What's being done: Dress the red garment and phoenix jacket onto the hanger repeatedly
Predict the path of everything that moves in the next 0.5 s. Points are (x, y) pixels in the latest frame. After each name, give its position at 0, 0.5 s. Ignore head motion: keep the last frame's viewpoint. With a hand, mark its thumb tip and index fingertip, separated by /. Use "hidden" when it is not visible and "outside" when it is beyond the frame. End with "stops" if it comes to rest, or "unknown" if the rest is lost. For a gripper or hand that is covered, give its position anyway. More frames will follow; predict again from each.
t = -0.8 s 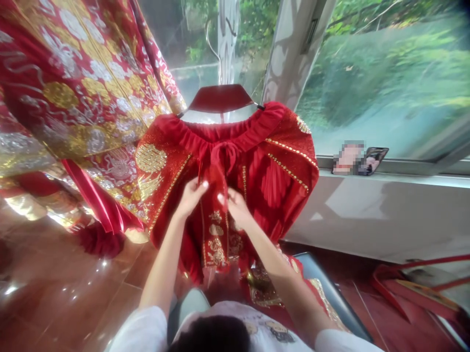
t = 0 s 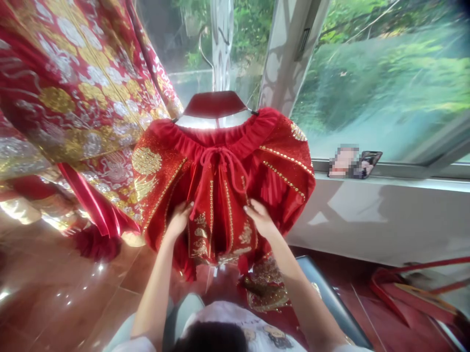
left hand: (195, 202)/(196, 205) (173, 201)/(160, 194)
right hand: (242, 206)/(240, 205) (292, 194)/(322, 183)

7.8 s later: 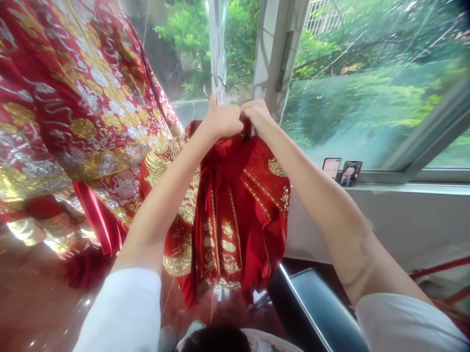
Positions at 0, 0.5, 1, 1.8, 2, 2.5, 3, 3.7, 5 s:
red pleated skirt with gold trim: (231, 210) (231, 210) (231, 210) (255, 213) (253, 214) (225, 228) stops
red jacket with gold phoenix embroidery: (170, 191) (173, 187) (182, 179) (310, 153) (316, 141) (214, 197) (224, 197) (230, 200) (223, 196)

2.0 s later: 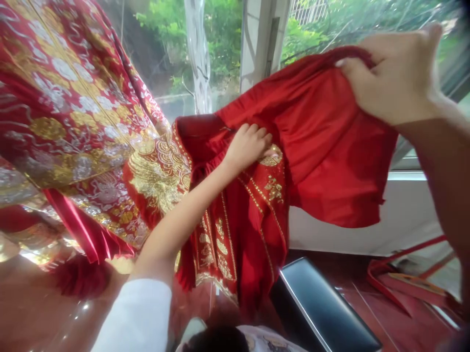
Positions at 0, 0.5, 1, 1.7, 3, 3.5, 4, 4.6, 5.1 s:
red pleated skirt with gold trim: (239, 217) (206, 238) (206, 238) (206, 238) (206, 238) (206, 238) (206, 238) hidden hidden
red jacket with gold phoenix embroidery: (301, 137) (199, 201) (211, 199) (217, 202) (211, 197) (227, 195) (220, 194) (219, 191) (219, 189)
right hand: (349, 59)/(358, 80) (256, 201)/(258, 201) unknown

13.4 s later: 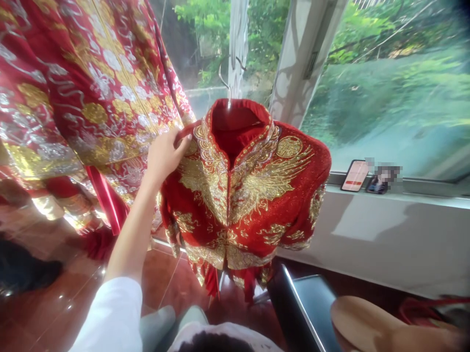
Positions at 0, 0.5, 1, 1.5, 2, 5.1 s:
red jacket with gold phoenix embroidery: (231, 200) (231, 195) (249, 192) (242, 193) (229, 197) (281, 293)
left hand: (192, 135)/(183, 144) (200, 132)/(196, 126) (191, 123)/(183, 141) (197, 135)/(180, 142) (202, 127)/(189, 138) (157, 172)/(144, 156)

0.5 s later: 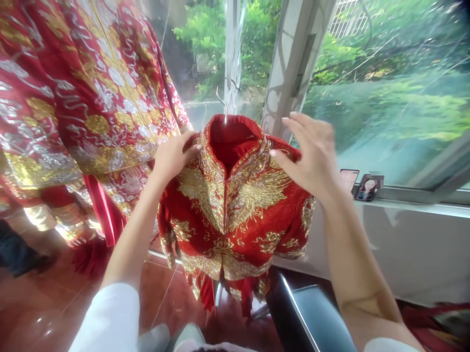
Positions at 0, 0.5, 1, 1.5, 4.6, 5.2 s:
red pleated skirt with gold trim: (228, 291) (228, 291) (228, 291) (228, 291) (228, 291) (226, 204)
red jacket with gold phoenix embroidery: (229, 205) (246, 202) (240, 204) (227, 207) (280, 304) (283, 315)
left hand: (199, 146)/(195, 139) (191, 138)/(183, 154) (197, 148)/(180, 154) (202, 142)/(189, 151) (157, 182)/(145, 167) (202, 198)/(202, 198)
right hand: (274, 153)/(272, 141) (282, 117)/(290, 133) (273, 140)/(294, 145) (227, 168)/(229, 168) (249, 284)/(250, 284) (237, 273)/(235, 273)

